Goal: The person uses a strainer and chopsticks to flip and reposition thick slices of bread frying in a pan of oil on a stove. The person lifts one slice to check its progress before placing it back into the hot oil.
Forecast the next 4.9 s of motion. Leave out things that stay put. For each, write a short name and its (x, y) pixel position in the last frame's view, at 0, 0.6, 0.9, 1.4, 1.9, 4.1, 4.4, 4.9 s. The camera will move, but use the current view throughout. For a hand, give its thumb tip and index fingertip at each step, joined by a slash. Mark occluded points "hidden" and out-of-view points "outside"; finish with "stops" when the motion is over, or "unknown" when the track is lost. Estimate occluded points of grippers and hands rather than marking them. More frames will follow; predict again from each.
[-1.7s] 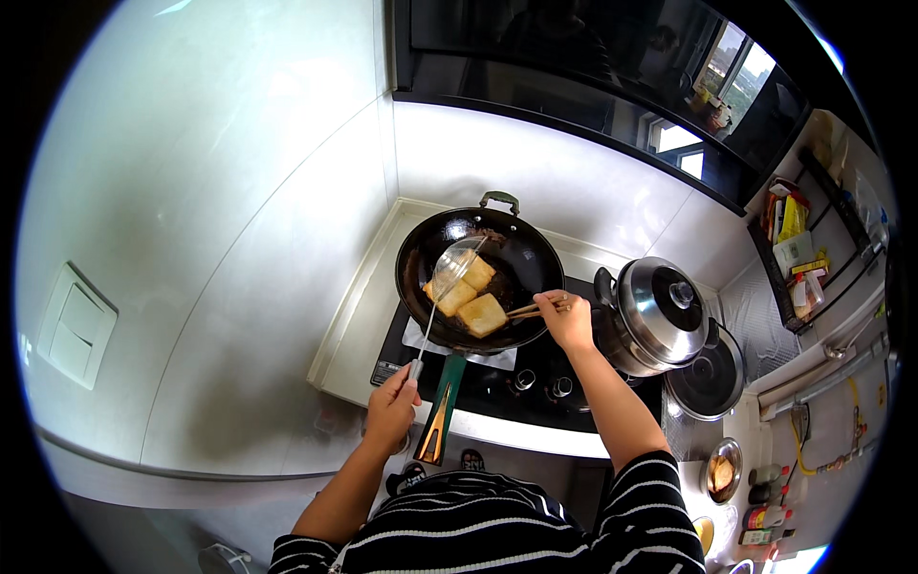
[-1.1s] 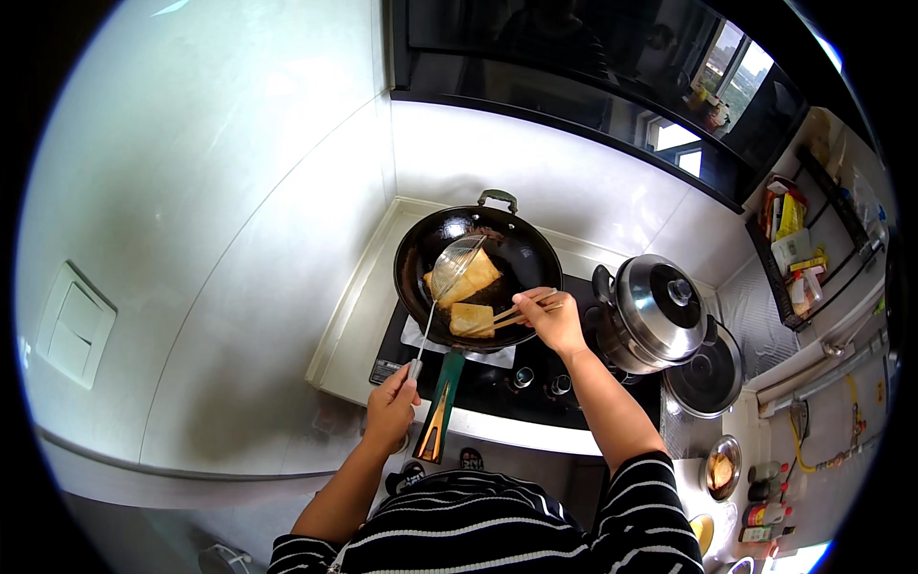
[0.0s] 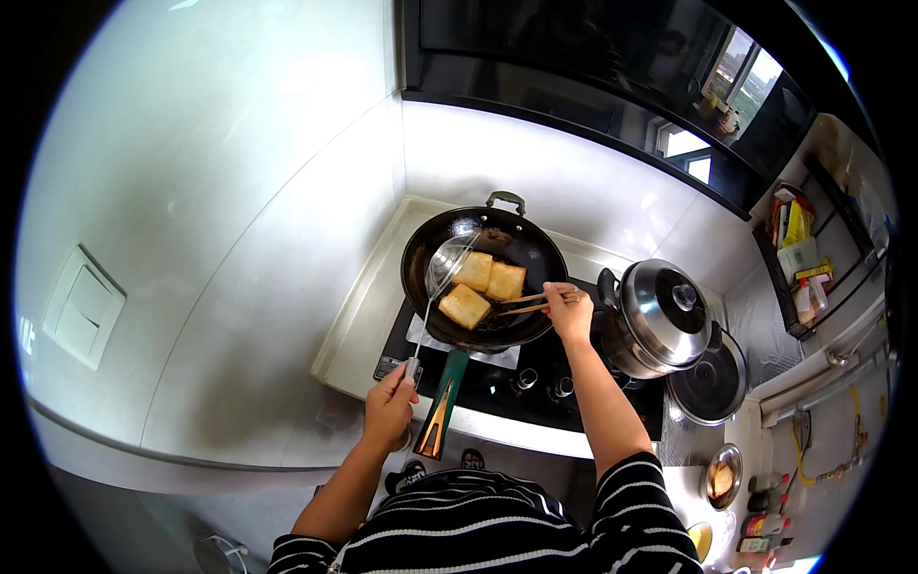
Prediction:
pair of wooden chopsticks: (536, 301) (518, 299) (512, 296) (487, 281) (518, 303) (537, 303) (530, 309) (508, 306)
right hand: (546, 284)/(547, 290) (537, 280)/(535, 289) (527, 275)/(526, 283) (475, 280)/(481, 276) (515, 290)/(521, 293) (537, 297)/(539, 295) (530, 302)/(533, 301) (513, 300)/(513, 301)

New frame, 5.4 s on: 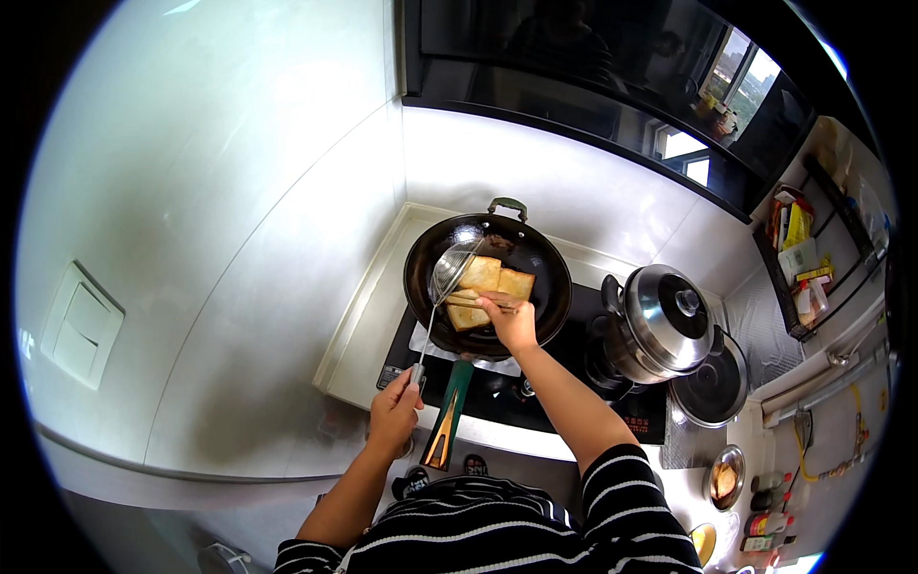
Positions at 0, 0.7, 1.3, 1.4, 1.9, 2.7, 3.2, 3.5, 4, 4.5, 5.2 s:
pair of wooden chopsticks: (482, 301) (536, 303) (518, 271) (506, 273) (532, 295) (482, 281) (538, 300) (537, 334) (543, 289) (531, 290) (517, 281)
thick fried bread slice: (466, 310) (460, 302) (460, 302) (460, 302) (460, 302) (463, 294) (474, 280) (474, 280) (474, 280) (482, 278) (463, 271)
thick fried bread slice: (480, 274) (480, 274) (488, 278) (485, 280) (504, 292) (508, 296) (510, 298) (499, 318) stops
thick fried bread slice: (515, 286) (506, 306) (460, 309) stops
right hand: (480, 299)/(484, 295) (530, 303)/(534, 300) (512, 270)/(516, 264) (497, 274)/(502, 264) (526, 296)/(528, 293) (477, 280)/(482, 274) (532, 302)/(536, 297) (533, 327)/(537, 324) (551, 275)/(552, 279) (538, 275)/(539, 281) (538, 270)/(535, 277)

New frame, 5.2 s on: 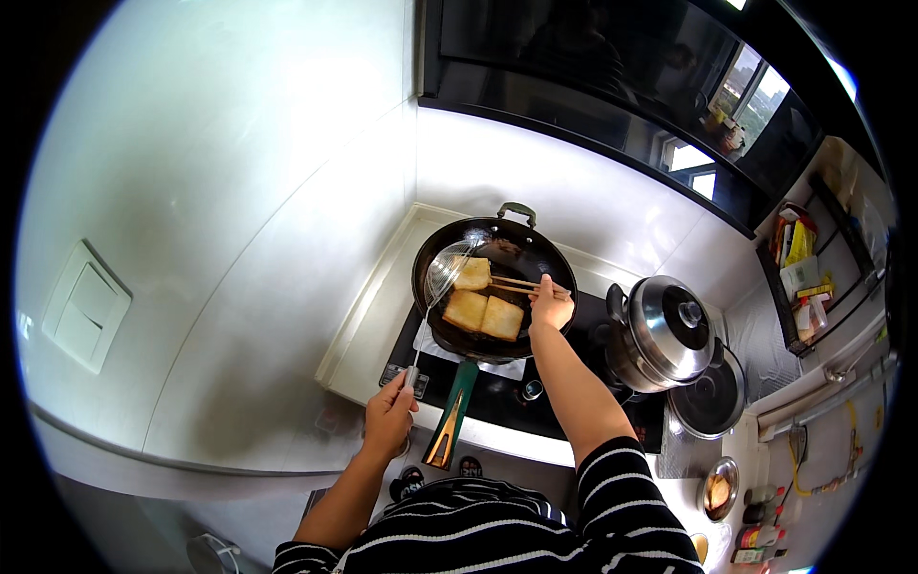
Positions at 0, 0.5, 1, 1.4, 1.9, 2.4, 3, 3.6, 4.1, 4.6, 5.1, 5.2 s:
metal mesh strainer: (445, 273) (446, 275) (457, 276) (455, 274) (447, 273) (467, 273) (481, 268) (500, 265) (493, 270) (506, 275) (486, 271) (484, 272)
pair of wooden chopsticks: (524, 286) (517, 311) (551, 314) (547, 284) (542, 281) (530, 328) (538, 317) (517, 338) (528, 319) (539, 312) stops
thick fried bread slice: (502, 319) (501, 319) (519, 306) (516, 307) (516, 307) (515, 307) (530, 306) (515, 308) (523, 292) (526, 284) stops
left hand: (409, 388)/(413, 370) (410, 387)/(414, 370) (417, 385)/(420, 368) (416, 386)/(418, 368) (410, 386)/(414, 368) (424, 383)/(428, 367) (436, 374)/(442, 359) (450, 364)/(453, 349) (453, 364)/(456, 353) (464, 358)/(467, 353) (453, 355)/(458, 348) (451, 356)/(456, 348)
right hand: (544, 275)/(540, 283) (531, 292)/(532, 299) (558, 300)/(561, 303) (561, 272)/(560, 280) (553, 267)/(553, 274) (525, 346)/(530, 333) (530, 335)/(538, 331) (519, 358)/(525, 348) (528, 341)/(536, 337) (538, 325)/(545, 321) stops

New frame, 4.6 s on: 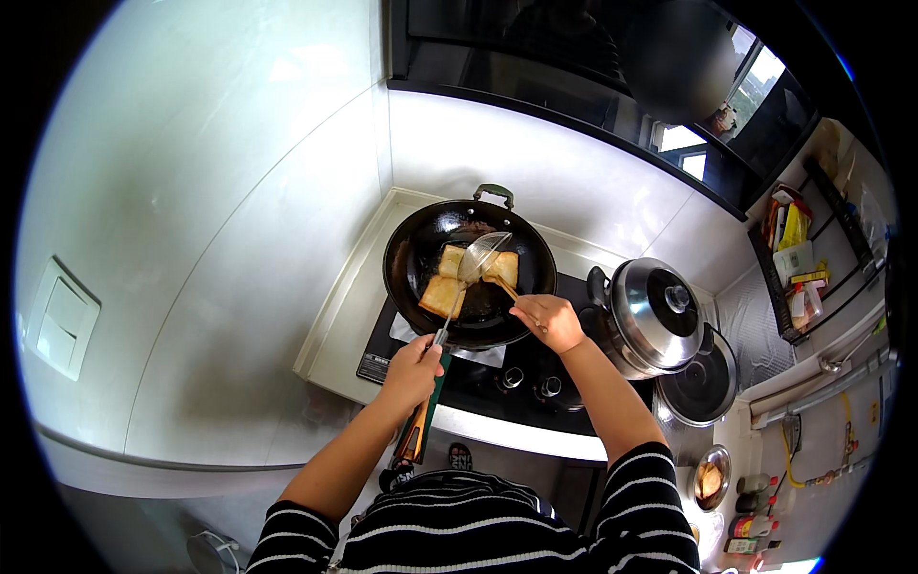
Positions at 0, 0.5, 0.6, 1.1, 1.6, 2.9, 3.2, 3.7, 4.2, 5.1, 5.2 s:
metal mesh strainer: (479, 260) (456, 256) (454, 257) (455, 261) (462, 266) (474, 281) (483, 283) (484, 277) (467, 271) (459, 278) (459, 278)
pair of wooden chopsticks: (515, 297) (511, 300) (510, 299) (493, 301) (509, 290) (530, 271) (531, 267) (527, 272) (508, 264) (540, 258) (537, 264)
thick fried bread slice: (501, 268) (497, 268) (497, 268) (492, 274) (500, 260) (498, 255) (501, 253) (498, 249) (487, 246) (492, 259) (492, 261)
left hand: (436, 347)/(441, 341) (423, 345)/(429, 336) (421, 345)/(428, 337) (427, 346)/(434, 339) (441, 336)/(449, 335) (466, 323)/(465, 332) (478, 308)/(479, 317) (471, 300)/(472, 307) (443, 315)/(446, 326) stops
right hand: (514, 311)/(521, 306) (511, 313)/(517, 309) (511, 313)/(518, 308) (492, 312)/(497, 307) (508, 306)/(515, 300) (533, 265)/(537, 266) (534, 261)/(538, 262) (524, 273)/(529, 263) (510, 263)/(516, 260) (557, 244)/(556, 252) (550, 250)/(551, 256)

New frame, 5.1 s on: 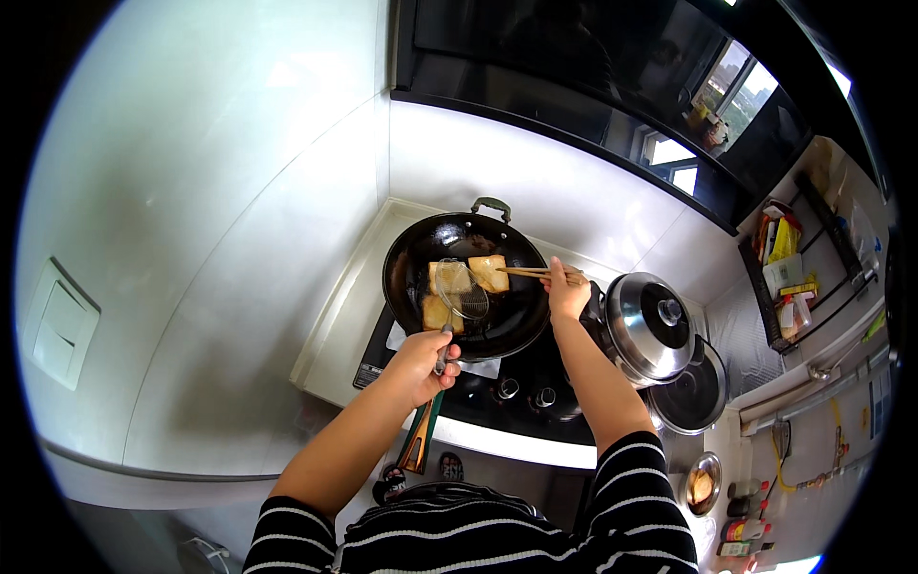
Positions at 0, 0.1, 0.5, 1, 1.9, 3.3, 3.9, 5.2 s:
metal mesh strainer: (460, 293) (461, 293) (434, 295) (422, 299) (443, 274) (430, 264) (425, 263) (420, 265)
pair of wooden chopsticks: (536, 273) (534, 278) (524, 281) (506, 302) (527, 360) (510, 288) (500, 281) (497, 270)
thick fried bread slice: (489, 273) (489, 275) (487, 290) (490, 306) stops
left hand: (449, 332)/(448, 341) (445, 334)/(444, 343) (410, 350)/(411, 359) (398, 367)/(400, 375) (417, 379)/(414, 353) (406, 389)/(390, 353) stops
right hand: (554, 260)/(552, 267) (547, 265)/(547, 271) (528, 271)/(532, 272) (511, 298)/(514, 297) (536, 367)/(540, 363) (514, 279)/(515, 277) (514, 264)/(512, 274) (516, 252)/(514, 264)

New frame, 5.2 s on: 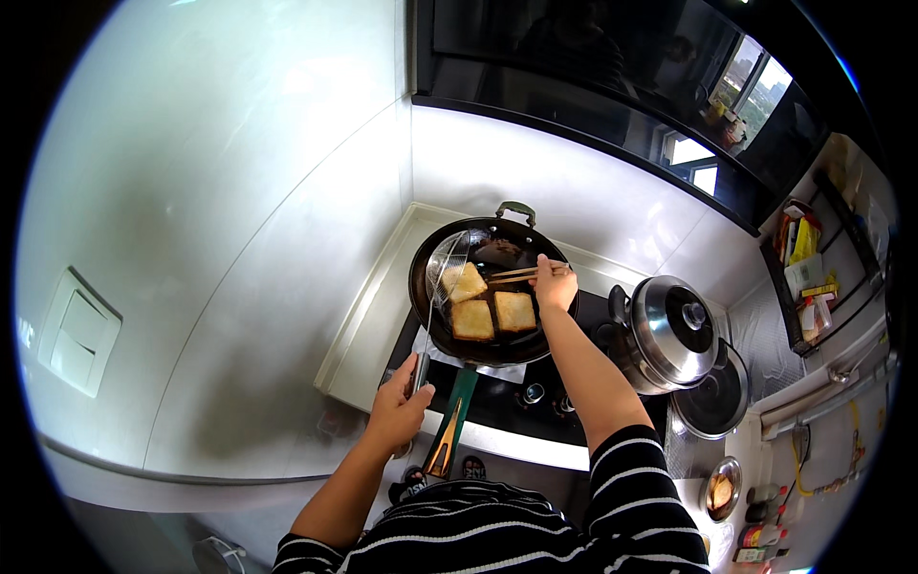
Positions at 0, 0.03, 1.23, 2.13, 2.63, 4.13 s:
metal mesh strainer: (446, 270) (446, 270) (445, 279) (451, 277) (463, 274) (468, 295)
pair of wooden chopsticks: (522, 274) (523, 274) (485, 341) (480, 328) (493, 309) (481, 305)
thick fried bread slice: (463, 283) (463, 283) (486, 276) stops
thick fried bread slice: (472, 320) (472, 320) (472, 320) (474, 303) (488, 293) (471, 296)
left hand: (430, 390)/(416, 358) (430, 390)/(416, 358) (430, 393)/(417, 361) (440, 382)/(425, 353) (463, 364)/(446, 343) (447, 355)/(448, 363)
right hand: (541, 256)/(539, 267) (542, 254)/(541, 266) (487, 365)/(493, 353) (482, 355)/(487, 345) (492, 333)/(496, 323) (491, 320)/(495, 314)

